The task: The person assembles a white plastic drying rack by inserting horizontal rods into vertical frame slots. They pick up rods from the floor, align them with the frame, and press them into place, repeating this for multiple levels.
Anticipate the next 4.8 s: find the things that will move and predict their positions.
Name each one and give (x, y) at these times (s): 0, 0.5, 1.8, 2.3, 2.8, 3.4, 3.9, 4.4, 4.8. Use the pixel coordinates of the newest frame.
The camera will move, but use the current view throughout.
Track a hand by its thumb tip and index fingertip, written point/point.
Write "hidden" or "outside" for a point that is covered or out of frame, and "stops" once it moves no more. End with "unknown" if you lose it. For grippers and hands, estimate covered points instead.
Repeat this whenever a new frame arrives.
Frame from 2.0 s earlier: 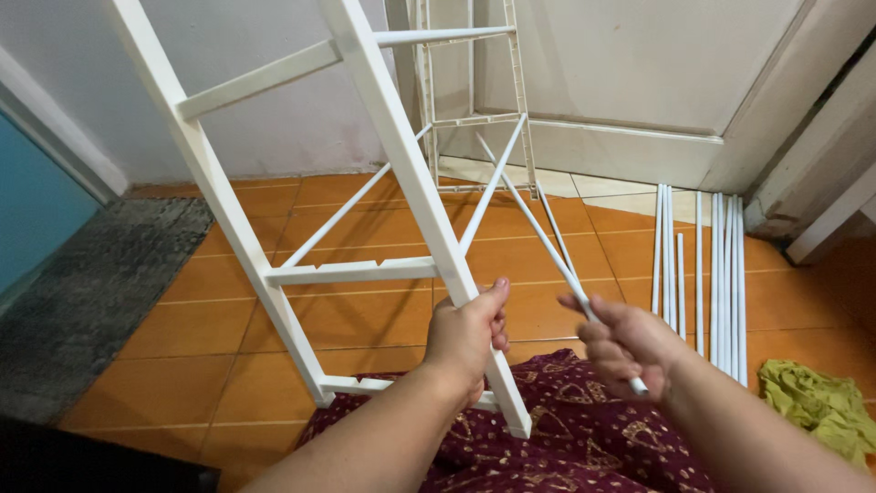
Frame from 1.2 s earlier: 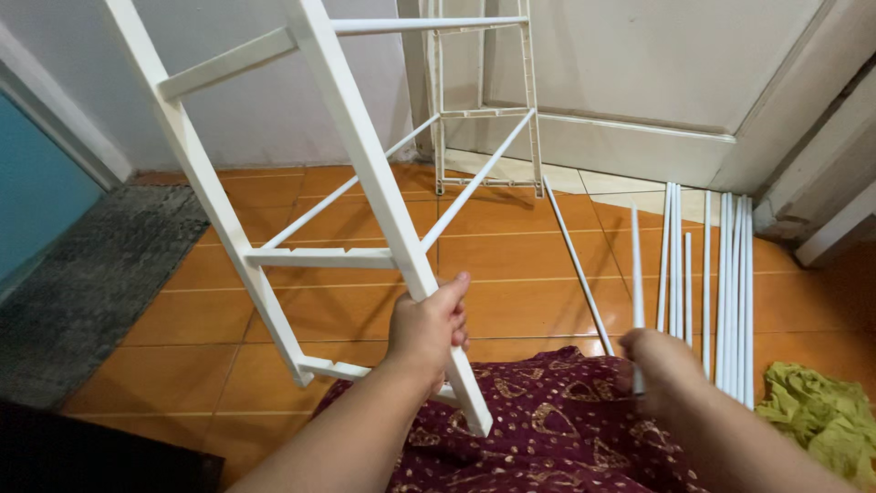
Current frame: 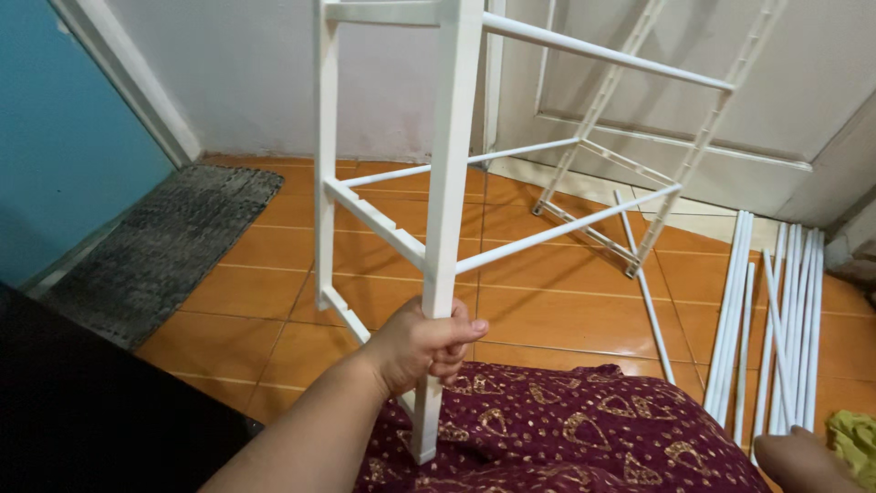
white plastic drying rack: (458, 192) (467, 190) (446, 232) (437, 241) (409, 246) (388, 243) (395, 253) (397, 249) (401, 245)
left hand: (484, 326)/(443, 336) (428, 322)/(393, 325) (322, 226)/(304, 216) (349, 313)/(338, 298) (357, 321)/(345, 320) (332, 237)/(308, 212) (340, 248)/(334, 238) (337, 244)/(332, 237) (335, 243)/(332, 237)
right hand: (765, 444)/(791, 423) (626, 288)/(639, 238) (516, 339)/(517, 316) (432, 221)/(435, 194) (438, 252)/(436, 235) (432, 247)/(435, 237) (364, 265)/(387, 256) (367, 259)/(374, 241) (368, 253)/(395, 247)

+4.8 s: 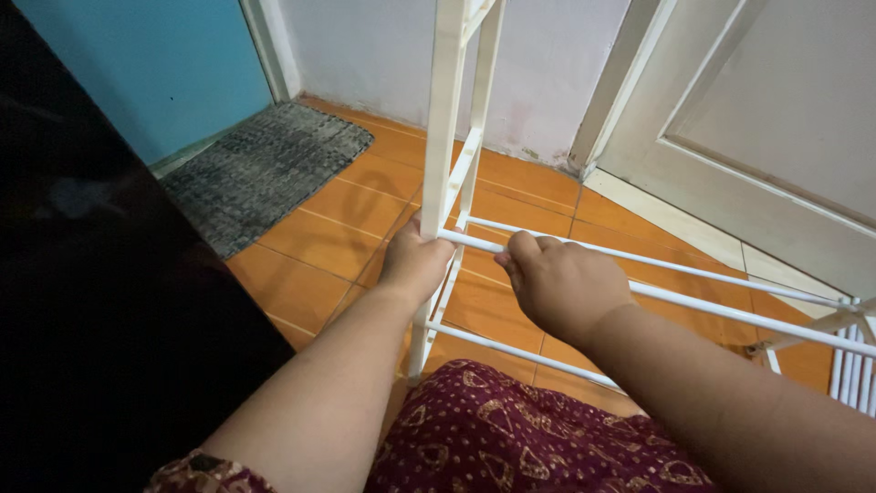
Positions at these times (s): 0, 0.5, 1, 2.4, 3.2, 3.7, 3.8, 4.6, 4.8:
left hand: (458, 235)/(450, 225) (456, 233)/(449, 223) (453, 232)/(446, 211) (450, 234)/(447, 211) (450, 234)/(445, 213) (446, 238)/(438, 190) stops
right hand: (503, 260)/(527, 258) (508, 263)/(518, 247) (526, 265)/(492, 237) (512, 259)/(479, 230) (503, 258)/(478, 234) (497, 247)/(489, 235) (487, 239)/(479, 234) (504, 245)/(484, 229) (502, 244)/(489, 238)

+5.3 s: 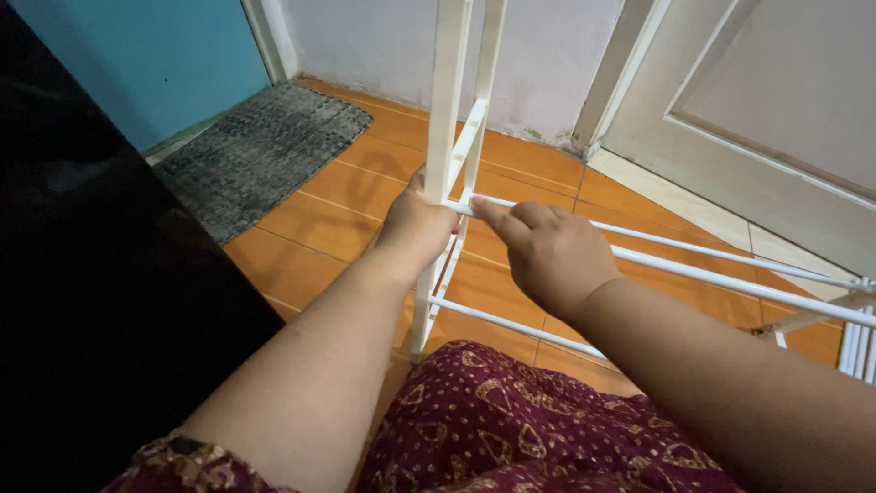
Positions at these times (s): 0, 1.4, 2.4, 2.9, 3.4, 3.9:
right hand: (514, 237)/(475, 202) (490, 225)/(472, 205) (493, 231)/(477, 209) (553, 250)/(541, 218) (548, 244)/(543, 231) (543, 250)/(549, 245)

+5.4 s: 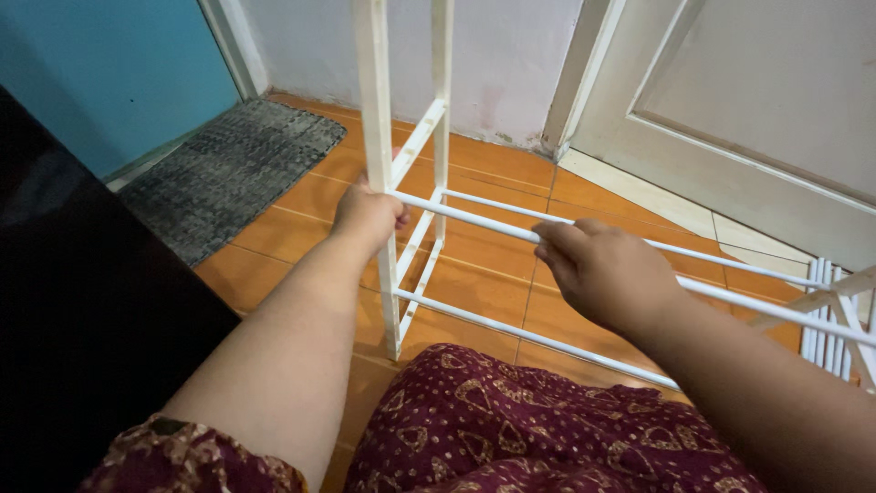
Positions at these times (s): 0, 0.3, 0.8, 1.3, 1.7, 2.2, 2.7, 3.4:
white plastic drying rack: (500, 227) (501, 231) (501, 244) (502, 232) (502, 242) (502, 233) (497, 245) (496, 235)
right hand: (538, 252)/(541, 230) (560, 259)/(590, 263) (556, 263)/(578, 303) (544, 261)/(536, 237) (533, 263)/(527, 258) (531, 256)/(522, 230) (513, 258)/(510, 244) (524, 258)/(525, 242)

